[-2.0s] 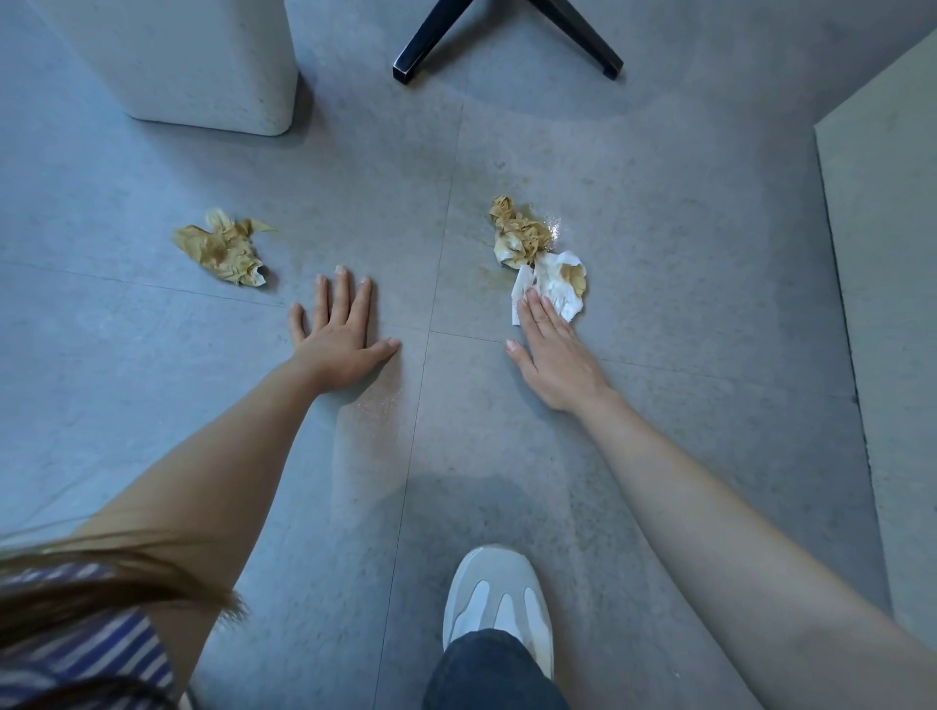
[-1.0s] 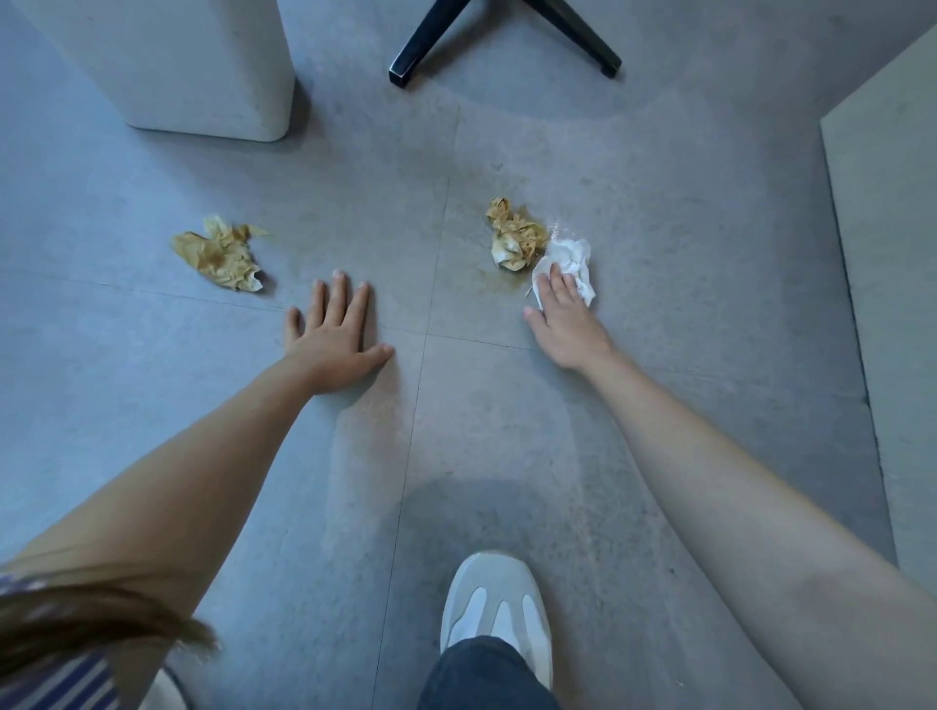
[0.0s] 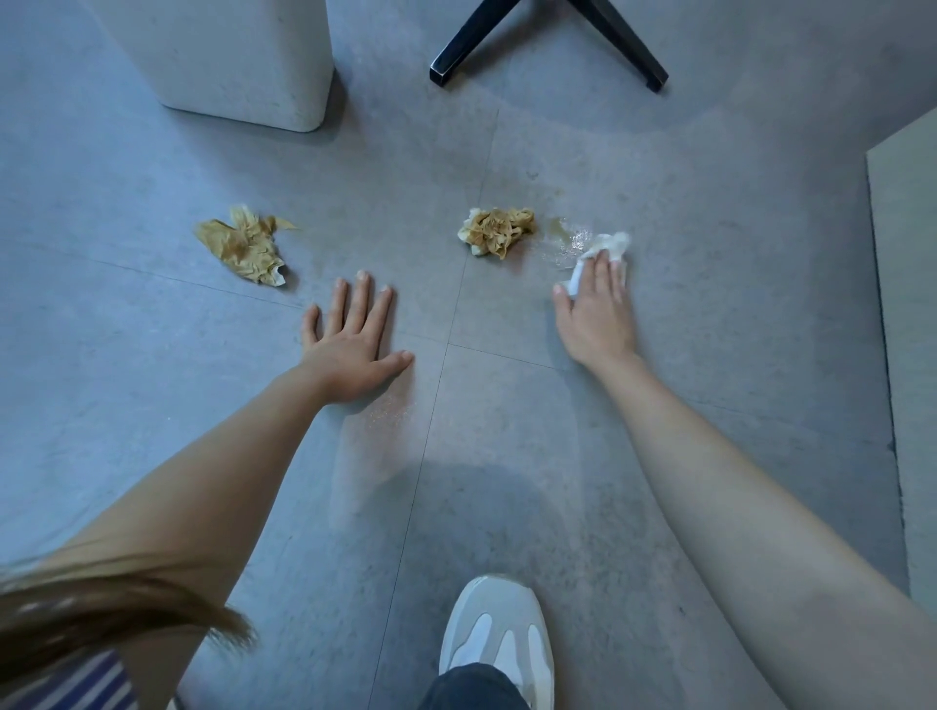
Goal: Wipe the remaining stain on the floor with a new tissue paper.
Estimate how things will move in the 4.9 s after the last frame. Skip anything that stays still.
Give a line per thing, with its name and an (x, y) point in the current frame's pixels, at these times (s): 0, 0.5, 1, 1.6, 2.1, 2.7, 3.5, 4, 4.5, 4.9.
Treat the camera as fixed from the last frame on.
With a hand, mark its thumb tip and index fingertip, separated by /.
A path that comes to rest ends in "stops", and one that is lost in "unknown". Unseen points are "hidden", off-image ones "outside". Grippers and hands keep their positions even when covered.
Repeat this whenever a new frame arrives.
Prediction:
white tissue with stains: (600, 255) (571, 263) (562, 258) (575, 246) (552, 230) (576, 234) (557, 209) (553, 207) (520, 166) (450, 177)
right hand: (560, 287)/(596, 257) (521, 312)/(543, 269) (553, 289)/(554, 265) (602, 251)/(600, 249) (554, 230)/(576, 204) (602, 242)/(604, 230) (533, 249)/(548, 217) (524, 242)/(545, 212) (498, 181)/(514, 170) (444, 213)/(448, 184)

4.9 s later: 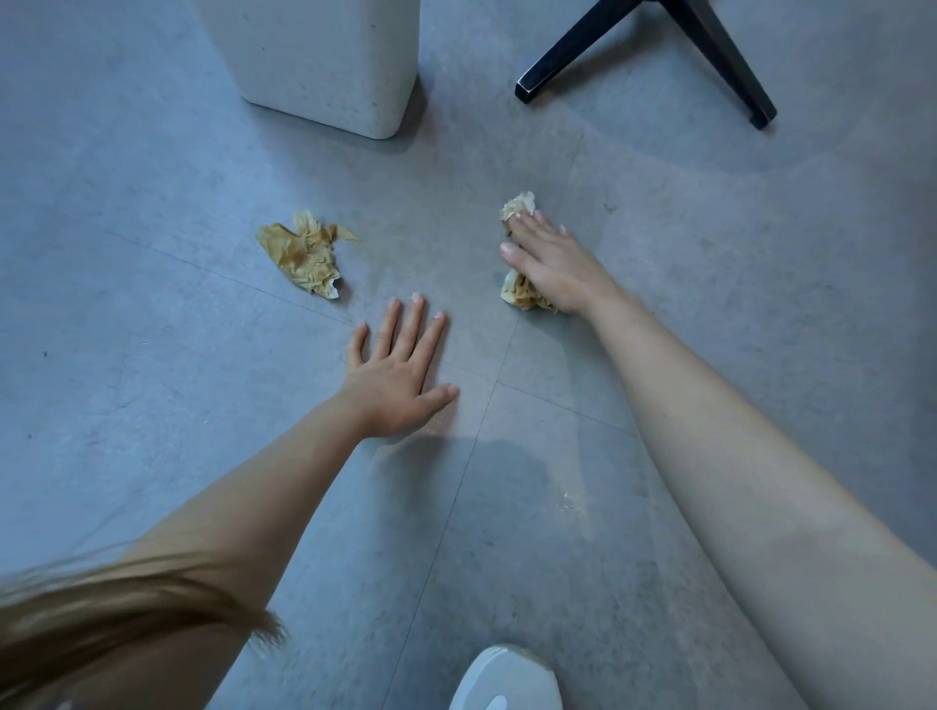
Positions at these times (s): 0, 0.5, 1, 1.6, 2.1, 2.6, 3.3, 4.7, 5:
white tissue with stains: (518, 209) (492, 176) (592, 233) (662, 327) (669, 329) (624, 278) (561, 276) (563, 269) (624, 297)
right hand: (506, 248)/(514, 215) (464, 217)/(483, 184) (598, 198)/(586, 234) (674, 330)/(679, 331) (617, 332)/(656, 310) (568, 292)/(604, 261) (520, 310)/(542, 263) (525, 309)/(548, 264) (577, 330)/(613, 295)

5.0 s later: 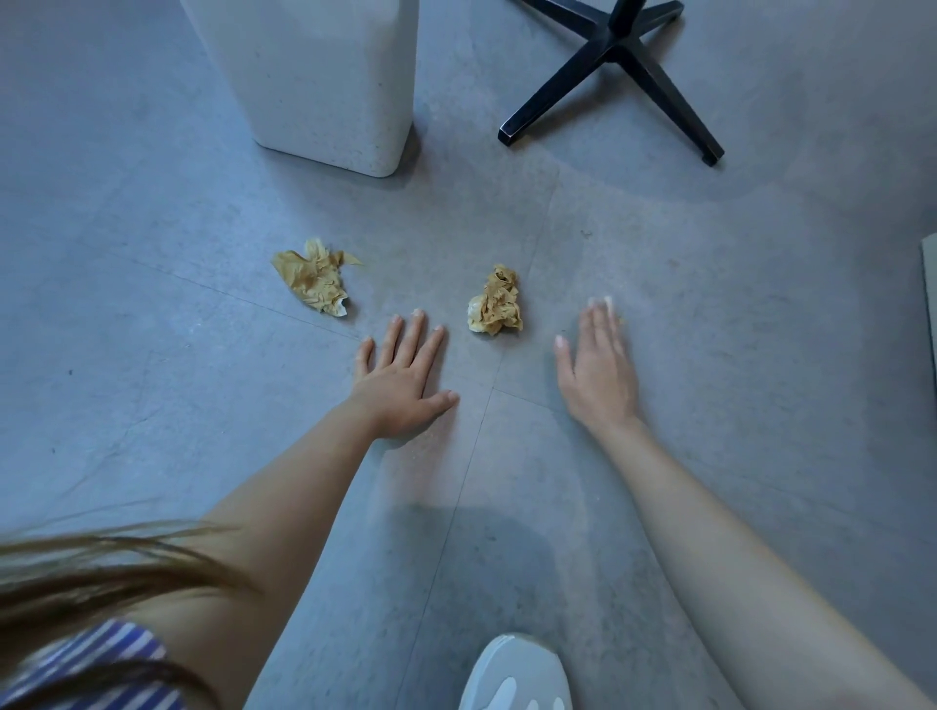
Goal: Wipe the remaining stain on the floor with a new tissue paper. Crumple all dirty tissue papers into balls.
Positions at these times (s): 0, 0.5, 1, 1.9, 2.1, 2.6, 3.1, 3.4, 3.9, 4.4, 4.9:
white tissue with stains: (602, 309) (655, 343) (568, 287) (572, 300) (539, 295) (630, 302) (540, 254) (497, 273) (614, 284) (494, 277) (390, 258)
crumpled brown-soaked tissue: (496, 303) (496, 303) (496, 303) (496, 303) (496, 303) (496, 303) (496, 303) (495, 312) (596, 316) (491, 321) (399, 302)
flattish yellow-brown soaked tissue: (315, 278) (311, 262) (379, 282) (534, 323) (536, 317) (625, 309) (535, 265) (497, 279) (613, 290) (506, 287) (389, 268)
left hand: (455, 389)/(438, 321) (341, 310)/(340, 256) (381, 301)/(377, 266) (439, 355)/(458, 325) (419, 363)/(403, 309) (421, 370)/(404, 308) (422, 367)/(403, 307) (422, 368)/(404, 307) (425, 369)/(405, 308) (420, 377)/(405, 310) (319, 390)/(328, 339)
right hand: (562, 339)/(592, 308) (604, 344)/(646, 332) (539, 316)/(561, 282) (559, 313)/(574, 279) (510, 341)/(523, 296) (623, 331)/(621, 308) (535, 288)/(529, 257) (503, 319)/(499, 282) (601, 328)/(610, 288) (504, 327)/(492, 283) (415, 311)/(392, 268)

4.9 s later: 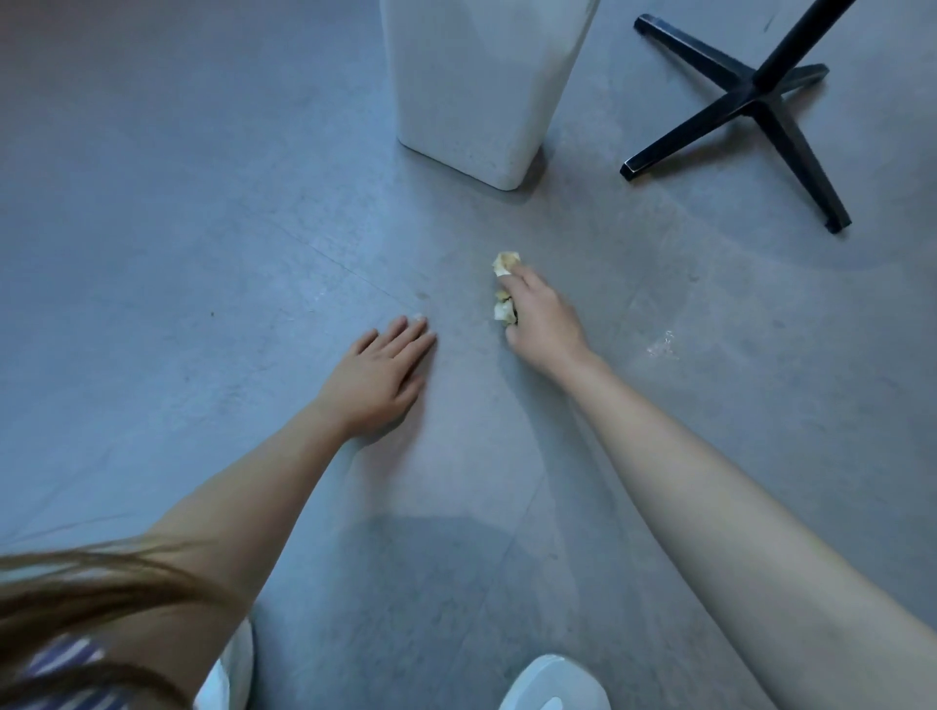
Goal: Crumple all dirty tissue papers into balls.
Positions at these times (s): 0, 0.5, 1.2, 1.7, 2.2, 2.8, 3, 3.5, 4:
white tissue with stains: (507, 265) (438, 275) (610, 312) (677, 384) (579, 444) (701, 491) (751, 511) (734, 428) (719, 362)
crumpled brown-soaked tissue: (505, 307) (460, 316) (603, 357) (669, 428) (583, 507) (691, 540) (724, 553) (712, 466) (709, 388)
flattish yellow-brown soaked tissue: (507, 274) (444, 279) (609, 320) (675, 402) (583, 455) (705, 503) (747, 519) (728, 436) (713, 372)
left hand: (421, 375)/(430, 330) (419, 378)/(427, 326) (418, 375)/(425, 325) (507, 421)/(529, 378) (517, 427)/(539, 380) (518, 434)/(539, 385) (519, 439)/(539, 388) (525, 405)/(543, 352) (558, 402)/(545, 337)
right hand: (519, 319)/(504, 275) (465, 309)/(436, 283) (618, 376)/(600, 325) (691, 460)/(684, 406) (592, 511)/(581, 494) (707, 560)/(693, 527) (746, 569)/(733, 534) (723, 478)/(722, 435) (707, 399)/(710, 367)

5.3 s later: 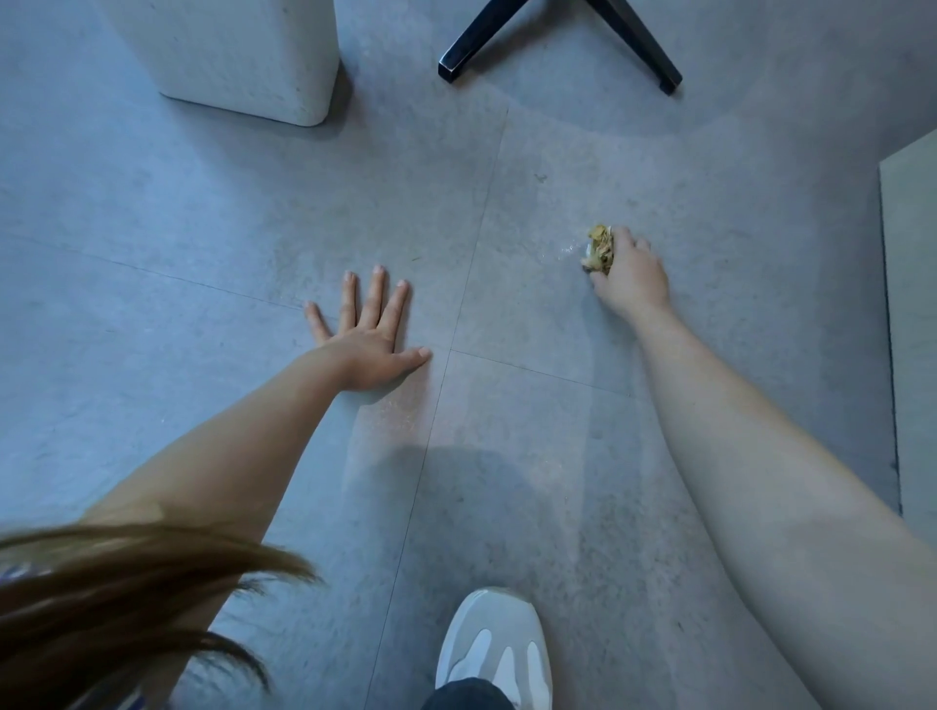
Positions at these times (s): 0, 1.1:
white tissue with stains: (597, 252) (546, 286)
crumpled brown-soaked tissue: (599, 250) (546, 286)
flattish yellow-brown soaked tissue: (599, 250) (546, 286)
right hand: (589, 269)/(614, 239) (566, 306)/(562, 264)

